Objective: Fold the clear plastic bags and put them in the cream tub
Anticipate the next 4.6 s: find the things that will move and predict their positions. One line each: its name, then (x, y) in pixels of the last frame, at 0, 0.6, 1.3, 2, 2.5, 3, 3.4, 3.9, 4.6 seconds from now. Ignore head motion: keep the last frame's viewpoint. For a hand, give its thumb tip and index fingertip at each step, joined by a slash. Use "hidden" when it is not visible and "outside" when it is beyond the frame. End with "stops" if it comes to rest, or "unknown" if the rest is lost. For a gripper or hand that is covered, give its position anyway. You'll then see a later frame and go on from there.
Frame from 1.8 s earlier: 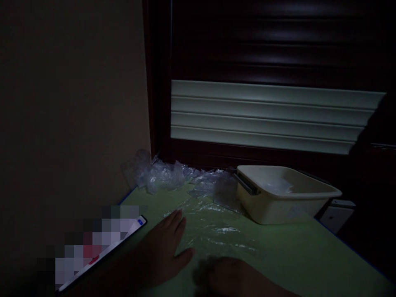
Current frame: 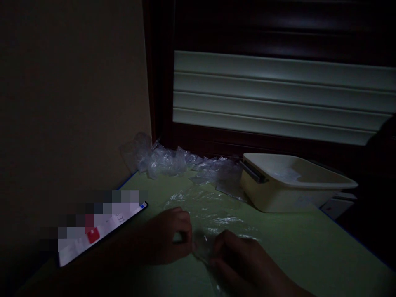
left hand: (190, 245)/(187, 250) (193, 243)/(190, 243) (200, 280)/(190, 272) (200, 276)/(196, 274) (196, 281)/(196, 278) (198, 283)/(197, 276) (199, 283)/(199, 273) (201, 285)/(195, 278) (197, 270)/(185, 268)
right hand: (214, 262)/(217, 264) (220, 256)/(214, 262) (215, 259)/(212, 260) (238, 260)/(223, 268) (232, 278)/(225, 289) (226, 271)/(220, 283) (221, 248)/(219, 253) (219, 243)/(213, 220) (222, 258)/(216, 263)

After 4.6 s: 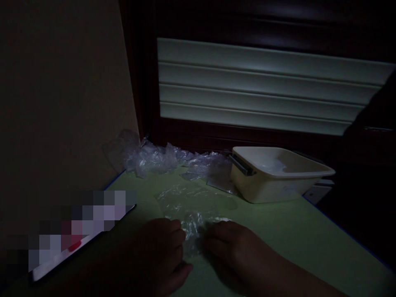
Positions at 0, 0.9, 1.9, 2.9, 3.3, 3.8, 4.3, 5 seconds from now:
clear plastic bag: (197, 221) (193, 221) (200, 224) (203, 227) (202, 226) (202, 224) stops
left hand: (187, 267)/(175, 267) (195, 293)/(185, 282) (194, 276)/(190, 274) (199, 276)/(198, 267) (201, 260)/(193, 269) (206, 267)/(197, 272) (207, 285)/(204, 271) (203, 292)/(193, 282)
right hand: (212, 252)/(206, 258) (212, 246)/(191, 230) (236, 252)/(215, 256) (223, 254)/(215, 262) (235, 271)/(211, 258) (216, 254)/(213, 257) (215, 249)/(210, 233) (209, 247)/(206, 253)

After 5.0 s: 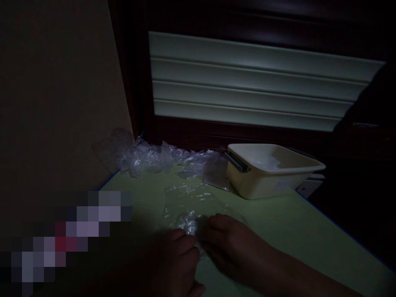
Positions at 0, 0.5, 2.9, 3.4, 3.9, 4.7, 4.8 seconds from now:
clear plastic bag: (196, 221) (198, 222) (204, 223) (204, 221) (203, 219) (206, 220) (207, 220)
left hand: (199, 289)/(190, 280) (202, 287)/(194, 273) unknown
right hand: (205, 245)/(203, 251) (214, 243)/(208, 251) (230, 260)/(228, 272) (229, 252)/(224, 259) (228, 255)/(222, 252) (219, 262)/(214, 262) (216, 267)/(212, 266)

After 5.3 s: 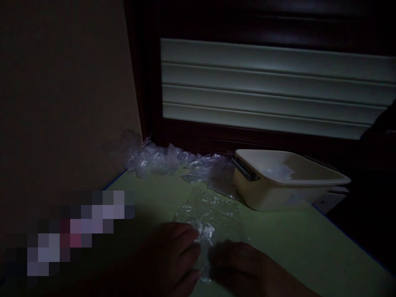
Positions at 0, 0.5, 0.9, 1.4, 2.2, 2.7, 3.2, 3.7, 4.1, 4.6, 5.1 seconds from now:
clear plastic bag: (209, 228) (211, 234) (218, 238) (217, 233) (216, 234) (211, 230) (206, 229) (211, 228) (215, 228) (213, 240) (213, 251)
left hand: (199, 272)/(200, 262) (198, 275)/(191, 275) (219, 284)/(217, 274) (221, 287)/(226, 279) (219, 284)/(224, 283) outside/(232, 286) outside/(226, 293) (219, 269)/(219, 264) (216, 265)/(218, 254) (196, 229)/(192, 242) (197, 240)/(194, 240)
right hand: (219, 287)/(206, 280) (243, 248)/(224, 241) (259, 244)/(243, 242) (247, 254)/(239, 253) (244, 257)/(247, 268) (238, 240)/(234, 244) (232, 238)/(227, 233) (236, 244)/(224, 244) (246, 247)/(231, 245) (242, 245)/(232, 257) (240, 238)/(223, 238)

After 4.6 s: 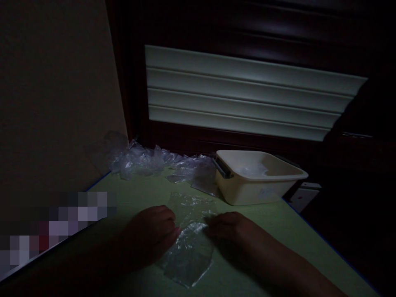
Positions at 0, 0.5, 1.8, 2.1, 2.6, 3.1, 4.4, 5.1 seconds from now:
clear plastic bag: (191, 235) (191, 245) (196, 248) (194, 250) (194, 254) stops
left hand: (176, 226)/(172, 239) (176, 235)/(174, 237) (175, 213)/(175, 209) (174, 213)/(172, 215) (169, 213)/(173, 218) (167, 215)/(172, 223) (168, 225)/(170, 230) (169, 223)/(171, 230)
right hand: (217, 238)/(208, 250) (216, 232)/(202, 234) (216, 206)/(221, 209) (216, 210)/(216, 205) (220, 214)/(222, 216) (224, 216)/(219, 223) (212, 224)/(200, 219) (216, 219)/(219, 219)

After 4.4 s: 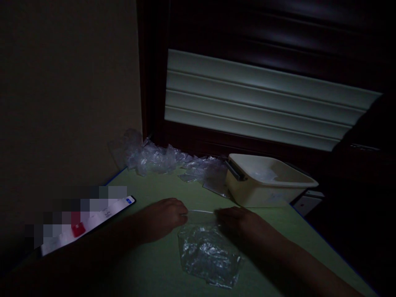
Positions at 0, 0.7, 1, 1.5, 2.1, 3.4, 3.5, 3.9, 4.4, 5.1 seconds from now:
clear plastic bag: (209, 247) (208, 247) (210, 246) (212, 238) (211, 232) (213, 237) (212, 237) (206, 235) (200, 233) (210, 236)
left hand: (183, 220)/(184, 225) (183, 218)/(185, 225) (190, 210)/(194, 197) (189, 215)/(192, 209) (191, 221)/(193, 205) (187, 216)/(188, 225) (188, 216)/(187, 226) (187, 218)/(186, 225) (179, 228)/(183, 238) (176, 224)/(181, 237)
right hand: (224, 223)/(212, 217) (227, 218)/(230, 218) (229, 211)/(233, 215) (230, 204)/(234, 205) (227, 217)/(231, 213) (251, 212)/(230, 200) (242, 217)/(223, 203) (212, 296)/(200, 236) (204, 279)/(195, 223) (227, 231)/(224, 212)

